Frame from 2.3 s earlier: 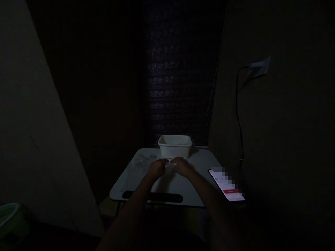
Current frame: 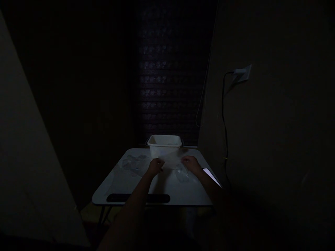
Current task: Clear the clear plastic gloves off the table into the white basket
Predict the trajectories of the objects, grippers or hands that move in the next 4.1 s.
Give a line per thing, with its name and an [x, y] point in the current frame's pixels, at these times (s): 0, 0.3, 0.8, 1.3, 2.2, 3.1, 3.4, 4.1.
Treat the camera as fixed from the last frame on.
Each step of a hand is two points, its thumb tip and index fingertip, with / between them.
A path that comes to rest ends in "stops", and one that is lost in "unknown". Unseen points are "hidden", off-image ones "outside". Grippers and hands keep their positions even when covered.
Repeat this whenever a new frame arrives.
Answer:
clear plastic glove: [174, 164] [173, 165] [173, 162] [172, 151] [174, 170] [175, 173] [175, 173] [171, 172]
left hand: [164, 163]/[165, 165] [164, 160]/[163, 163] [165, 160]/[162, 159] [162, 157]/[162, 152] unknown
right hand: [183, 161]/[180, 161] [183, 162]/[181, 163] [181, 159]/[180, 163] [184, 158]/[181, 158] [186, 173]/[183, 171] [184, 177]/[181, 176] [186, 177]/[181, 174] [182, 176]/[179, 172]

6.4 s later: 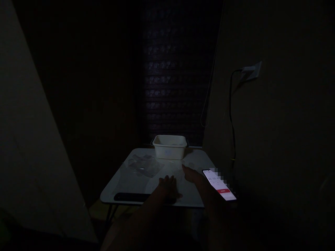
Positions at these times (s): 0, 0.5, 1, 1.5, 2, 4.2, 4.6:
left hand: [184, 199]/[177, 180] [179, 196]/[173, 179] [179, 194]/[175, 179] [180, 190]/[174, 178] [175, 184]/[171, 177] [171, 184]/[170, 181] [183, 187]/[179, 174]
right hand: [186, 176]/[182, 166] [188, 176]/[183, 167] [183, 177]/[177, 167] [186, 175]/[181, 164] [198, 169]/[196, 169] unknown

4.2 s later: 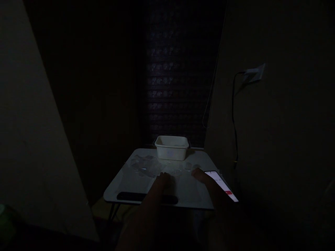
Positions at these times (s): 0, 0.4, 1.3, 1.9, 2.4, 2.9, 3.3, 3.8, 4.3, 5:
left hand: [172, 185]/[171, 182] [184, 188]/[180, 176] [186, 196]/[181, 177] [189, 189]/[181, 175] [184, 183]/[178, 174] [190, 183]/[186, 173] [191, 184]/[187, 177] [191, 184]/[186, 179] [188, 182]/[186, 180] [190, 180]/[189, 177]

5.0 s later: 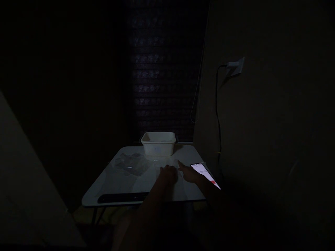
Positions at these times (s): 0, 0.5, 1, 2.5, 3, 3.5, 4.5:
clear plastic glove: [171, 167] [171, 167] [171, 167] [171, 167] [168, 171] [169, 175] [168, 168]
left hand: [177, 175]/[176, 172] [176, 176]/[175, 175] [176, 175]/[176, 173] [159, 181]/[161, 174] [156, 209]/[165, 181] [160, 187]/[162, 188] [157, 159]/[158, 163]
right hand: [186, 176]/[177, 162] [184, 176]/[176, 162] [187, 177]/[177, 165] [184, 177]/[178, 175] [182, 177]/[178, 177] [185, 176]/[177, 173] [179, 172]/[178, 175]

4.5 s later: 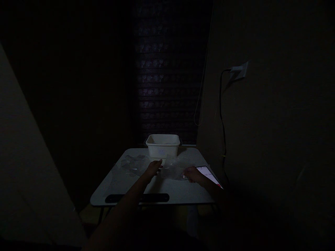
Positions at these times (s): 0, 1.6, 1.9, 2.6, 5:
left hand: [163, 160]/[163, 164] [169, 182]/[171, 182] unknown

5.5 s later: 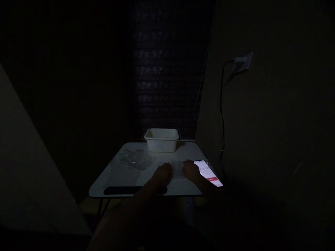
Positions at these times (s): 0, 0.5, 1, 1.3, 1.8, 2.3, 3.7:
clear plastic glove: [177, 169] [172, 169] [172, 169] [172, 169] [172, 169] [172, 169] [178, 162]
left hand: [172, 174]/[171, 168] [168, 174]/[164, 167] [171, 173]/[169, 166] [170, 174]/[165, 167] [169, 174]/[167, 166] [169, 173]/[164, 165] [170, 162]/[171, 164]
right hand: [184, 168]/[183, 167] [175, 175]/[175, 167] [175, 171]/[174, 165] [176, 173]/[176, 166] [175, 173]/[175, 166] [176, 172]/[176, 164] [186, 153]/[182, 154]

